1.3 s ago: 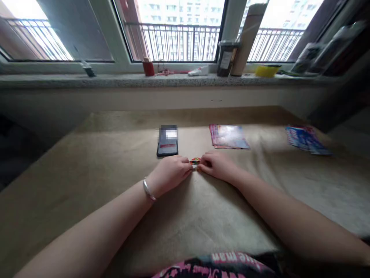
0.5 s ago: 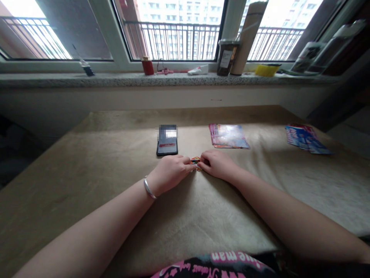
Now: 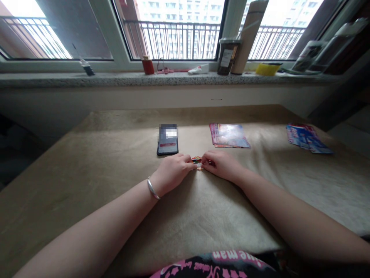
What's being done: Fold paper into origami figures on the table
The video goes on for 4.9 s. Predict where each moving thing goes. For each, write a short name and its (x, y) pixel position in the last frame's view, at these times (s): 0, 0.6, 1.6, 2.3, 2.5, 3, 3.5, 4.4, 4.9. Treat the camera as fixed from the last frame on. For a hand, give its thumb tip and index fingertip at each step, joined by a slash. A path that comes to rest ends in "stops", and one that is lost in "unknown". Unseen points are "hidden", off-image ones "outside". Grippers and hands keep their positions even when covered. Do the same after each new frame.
right hand: (203, 166)/(204, 165) (202, 164)/(203, 164) (206, 166)/(205, 169) (211, 166)/(209, 168) (211, 167)/(209, 169) (209, 165)/(208, 167) (201, 166)/(201, 166) (199, 161)/(199, 161) (200, 158)/(198, 159)

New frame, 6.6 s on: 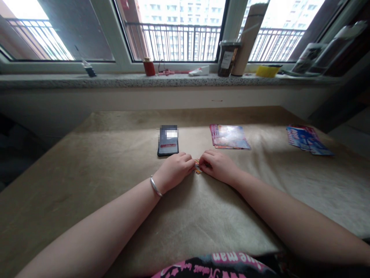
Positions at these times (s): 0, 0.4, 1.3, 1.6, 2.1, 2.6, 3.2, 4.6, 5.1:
left hand: (196, 167)/(191, 168) (194, 169)/(191, 170) (195, 167)/(192, 168) (193, 167)/(196, 169) (190, 167)/(194, 168) (193, 164)/(195, 166) (194, 159)/(194, 164) (193, 167)/(197, 166) (196, 177)/(199, 176)
right hand: (202, 165)/(202, 166) (200, 167)/(203, 168) (201, 166)/(204, 168) (206, 165)/(206, 166) (203, 173)/(201, 169) (202, 165)/(200, 166) (201, 160)/(201, 162) (203, 165)/(203, 166) (204, 176)/(203, 173)

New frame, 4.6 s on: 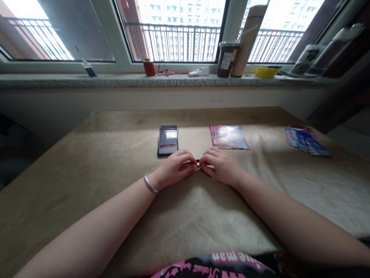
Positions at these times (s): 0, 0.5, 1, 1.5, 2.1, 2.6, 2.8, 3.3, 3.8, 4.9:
red patterned folded paper: (198, 165) (201, 171) (203, 171) (200, 168) (197, 166) stops
left hand: (193, 167)/(196, 166) (196, 177)/(198, 176) (197, 178)/(199, 176) (195, 171)/(195, 171) (194, 164)/(195, 157) (192, 162)/(195, 157) (194, 163)/(195, 164) (195, 169)/(195, 167) stops
right hand: (202, 165)/(202, 166) (203, 176)/(203, 173) (205, 179)/(202, 171) (205, 168)/(203, 170) (200, 164)/(199, 165) (201, 160)/(202, 160) (201, 160)/(201, 159) (203, 165)/(201, 166) (201, 170)/(201, 170) (199, 167)/(200, 169)

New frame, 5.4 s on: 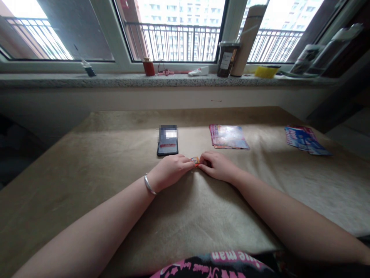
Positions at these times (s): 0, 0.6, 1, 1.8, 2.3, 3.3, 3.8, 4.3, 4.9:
left hand: (192, 167)/(195, 167) (193, 168)/(195, 168) (192, 168)/(195, 166) (193, 169)/(193, 169) (193, 169)/(195, 169) (189, 170)/(194, 172) (186, 169)/(192, 174) (184, 169)/(190, 173) (184, 170)/(188, 173)
right hand: (199, 166)/(203, 167) (199, 164)/(204, 166) (199, 163)/(203, 166) (201, 164)/(204, 166) (201, 166)/(206, 168) (203, 167)/(200, 169) (207, 167)/(204, 170) (210, 167)/(207, 170) (212, 167)/(209, 170)

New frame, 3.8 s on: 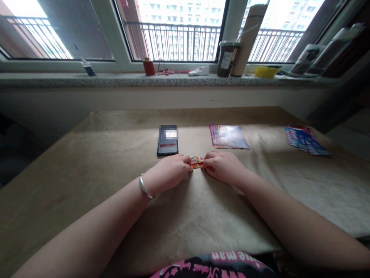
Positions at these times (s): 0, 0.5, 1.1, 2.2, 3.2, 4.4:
left hand: (186, 169)/(193, 174) (184, 169)/(191, 173) (185, 170)/(189, 173) (186, 169)/(189, 171) (192, 168)/(195, 167) (194, 171)/(196, 165)
right hand: (207, 167)/(204, 170) (211, 167)/(207, 170) (212, 167)/(210, 169) (209, 166)/(207, 169) (205, 164)/(200, 164) (203, 167)/(203, 168)

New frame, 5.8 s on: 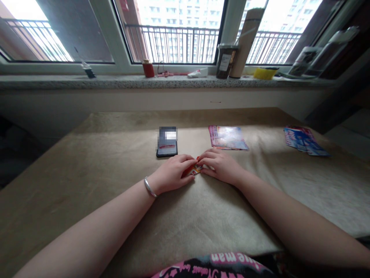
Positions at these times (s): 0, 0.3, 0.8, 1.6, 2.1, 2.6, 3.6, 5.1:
left hand: (194, 177)/(200, 164) (193, 175)/(198, 163) (192, 167)/(198, 163) (191, 169)/(193, 168) (192, 168)/(193, 169) (191, 168)/(195, 167) (192, 169)/(191, 171) (192, 171)/(192, 172)

